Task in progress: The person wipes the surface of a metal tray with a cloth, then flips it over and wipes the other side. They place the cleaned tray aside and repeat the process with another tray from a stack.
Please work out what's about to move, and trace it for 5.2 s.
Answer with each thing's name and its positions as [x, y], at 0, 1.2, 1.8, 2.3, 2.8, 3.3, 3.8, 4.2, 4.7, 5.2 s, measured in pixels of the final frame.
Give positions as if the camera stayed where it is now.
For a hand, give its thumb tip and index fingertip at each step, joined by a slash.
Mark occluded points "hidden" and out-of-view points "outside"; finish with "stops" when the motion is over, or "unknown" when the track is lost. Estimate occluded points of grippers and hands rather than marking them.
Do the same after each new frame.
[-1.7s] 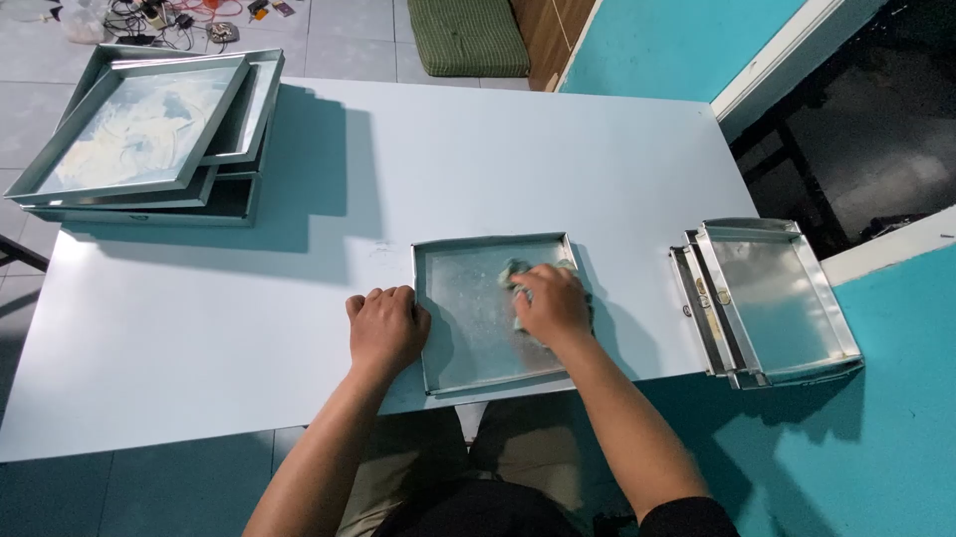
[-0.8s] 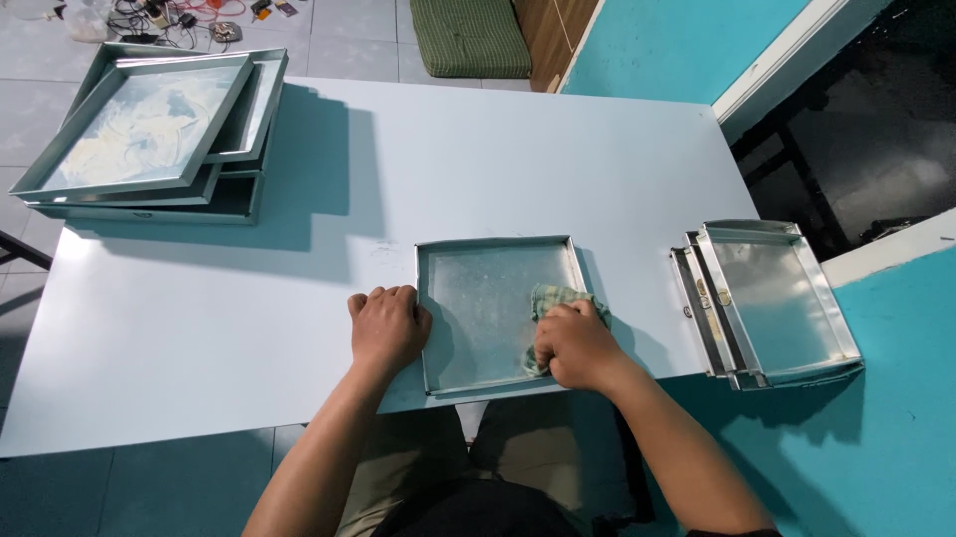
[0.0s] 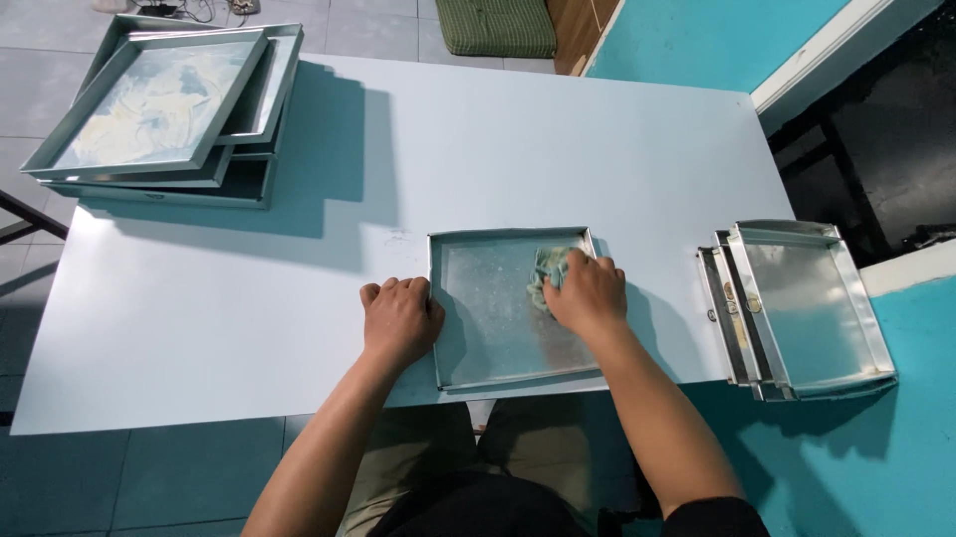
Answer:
green wiping cloth: [553, 276] [507, 296] [495, 312] [526, 336] [601, 317] [656, 375] [659, 404] [662, 373] [535, 318] [541, 240]
shallow metal tray: [517, 307] [518, 304] [518, 303] [517, 310] [520, 305] [537, 301] [491, 310] [495, 311] [487, 308] [486, 302]
left hand: [427, 306]/[426, 307] [430, 299]/[425, 303] [429, 300]/[425, 304] [426, 302]/[425, 305] [422, 297]/[421, 301] [411, 297]/[414, 306] [399, 333]/[408, 312] [401, 349]/[416, 322] [510, 386]/[502, 339] [499, 380]/[504, 338]
right hand: [548, 280]/[571, 274] [516, 313]/[512, 282] [491, 344]/[495, 305] [538, 354]/[532, 324] [619, 301]/[626, 267] [681, 363]/[642, 300] [701, 393]/[653, 352] [676, 372]/[665, 331] [520, 358]/[527, 327] [536, 260]/[538, 244]

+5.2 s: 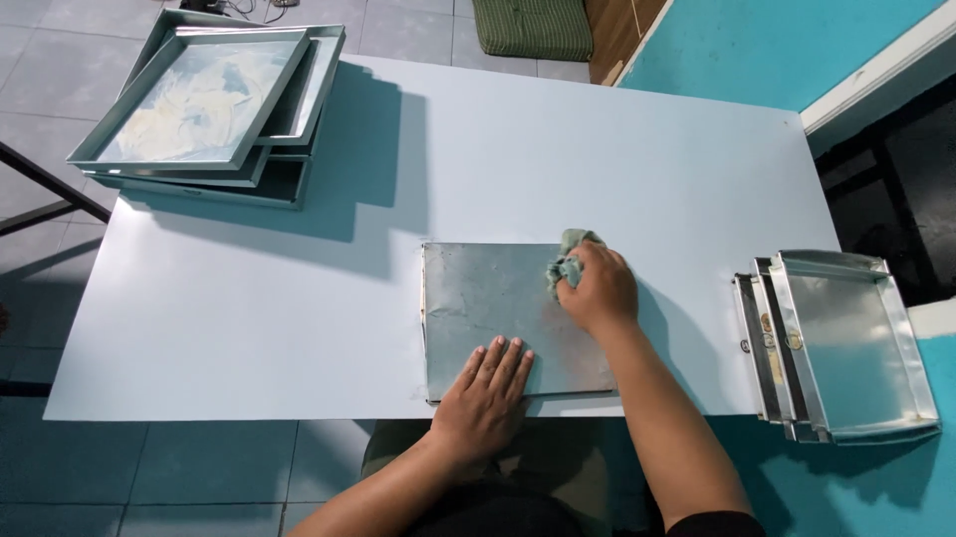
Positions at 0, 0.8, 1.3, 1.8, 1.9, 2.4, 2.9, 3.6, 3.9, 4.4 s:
green wiping cloth: [574, 258] [477, 272] [436, 242] [435, 263] [437, 281] [417, 341] [458, 256] [549, 309] [557, 322] [557, 323]
left hand: [524, 400]/[531, 358] [518, 399]/[526, 357] [518, 401]/[524, 358] [522, 402]/[526, 358] [523, 414]/[529, 371] [512, 400]/[520, 390] [522, 393]/[526, 350] [531, 394]/[528, 354] [526, 400]/[524, 357] [448, 287]/[459, 259]
right hand: [568, 277]/[571, 261] [484, 296]/[467, 281] [439, 278]/[422, 258] [432, 314]/[403, 289] [426, 334]/[403, 317] [428, 361]/[404, 351] [467, 258]/[463, 229] [542, 346]/[543, 313] [548, 358]/[555, 325] [534, 359]/[550, 326]

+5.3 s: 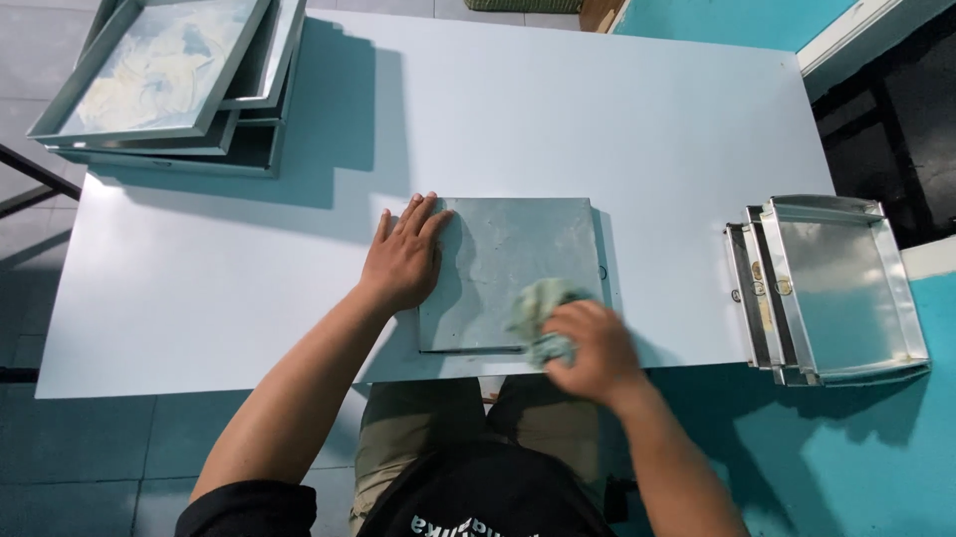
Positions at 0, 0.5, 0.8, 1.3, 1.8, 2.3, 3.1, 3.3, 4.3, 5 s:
green wiping cloth: [547, 318] [508, 316] [513, 306] [584, 292] [567, 257] [576, 239] [561, 222] [545, 219] [543, 218] [562, 268]
left hand: [430, 246]/[448, 216] [434, 244]/[448, 212] [433, 245]/[449, 215] [432, 245]/[449, 213] [437, 246]/[453, 216] [437, 246]/[452, 216] [443, 245]/[423, 197] [445, 244]/[423, 195] [432, 244]/[408, 196] [428, 251]/[428, 205]
right hand: [553, 363]/[545, 334] [463, 363]/[453, 330] [478, 355]/[473, 316] [569, 326]/[582, 291] [533, 277]/[552, 222] [560, 245]/[574, 212] [518, 236]/[549, 186] [505, 222]/[531, 186] [479, 265]/[481, 212] [483, 328]/[490, 269]

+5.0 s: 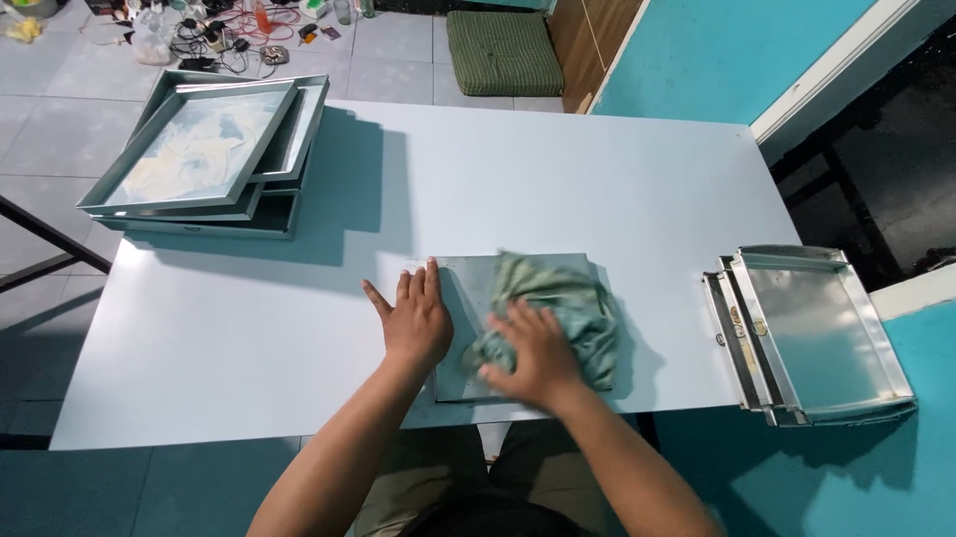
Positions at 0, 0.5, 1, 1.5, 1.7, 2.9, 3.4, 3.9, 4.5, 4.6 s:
green wiping cloth: [553, 316] [592, 316] [628, 328] stops
shallow metal tray: [517, 327] [542, 343] [555, 370] [703, 426] [881, 376] outside [864, 289] [826, 283] [807, 287] [817, 290]
left hand: [430, 305]/[430, 263] [427, 305]/[436, 268] [390, 340]/[388, 310] [326, 389]/[322, 350] [360, 389]/[348, 335] [562, 388]/[555, 366] [539, 365]/[530, 348] [543, 369]/[529, 346] [613, 424]/[594, 354] [602, 419]/[584, 350]
right hand: [482, 376]/[487, 320] [586, 356]/[584, 317] [535, 397]/[542, 350] [603, 449]/[575, 400] [624, 404]/[610, 381] [607, 437]/[589, 445] outside [671, 474]/[673, 453] [790, 389]/[814, 374] [812, 392]/[840, 378]

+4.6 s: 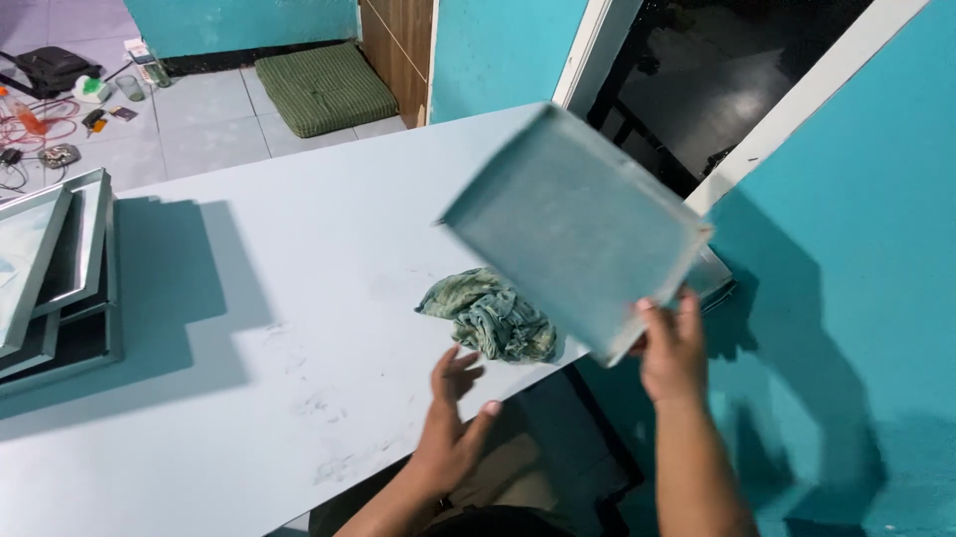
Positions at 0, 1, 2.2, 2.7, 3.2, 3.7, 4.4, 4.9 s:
green wiping cloth: [490, 316] [490, 316] [490, 309] [492, 315] [494, 304] [496, 306] [427, 362] [420, 320]
shallow metal tray: [577, 231] hidden [631, 248] stops
metal tray smeared with white residue: [18, 265] [18, 265] outside [243, 278] [330, 359] [325, 368] [312, 372] [303, 356]
left hand: [490, 403]/[457, 348] [305, 391]/[257, 369] [6, 356]/[28, 350] [213, 413]/[227, 406] [278, 459]/[288, 453] [342, 438]/[331, 423] [360, 429]/[355, 428] [365, 423]/[359, 424]

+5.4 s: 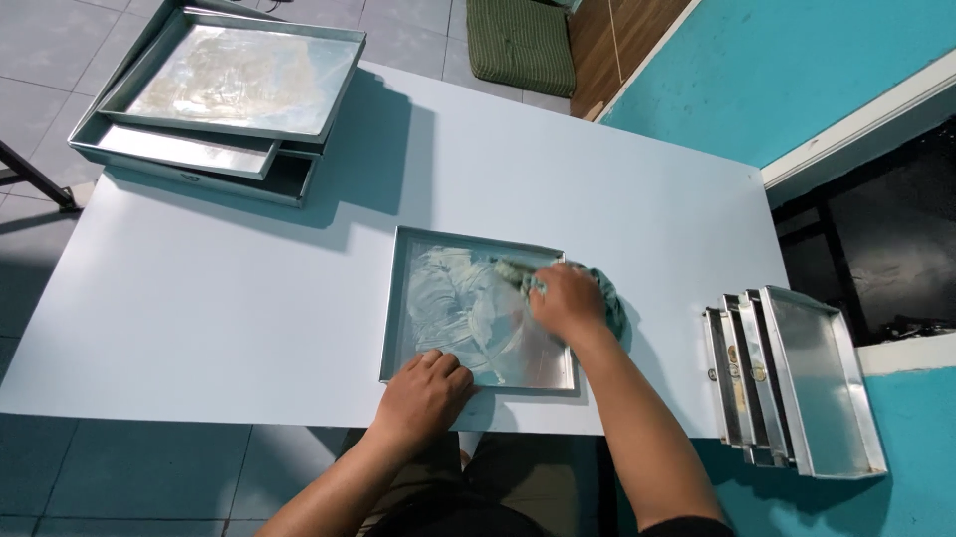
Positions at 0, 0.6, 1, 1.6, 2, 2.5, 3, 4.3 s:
green wiping cloth: [571, 292] [578, 320] [574, 287] [576, 322] [562, 266] [489, 249] [517, 258] [537, 265]
right hand: [534, 289]/[536, 276] [541, 312]/[543, 302] [537, 282]/[540, 272] [561, 303]/[575, 284] [544, 292]/[535, 261] [465, 278]/[437, 251] [520, 286]/[491, 275] [516, 285]/[492, 268]

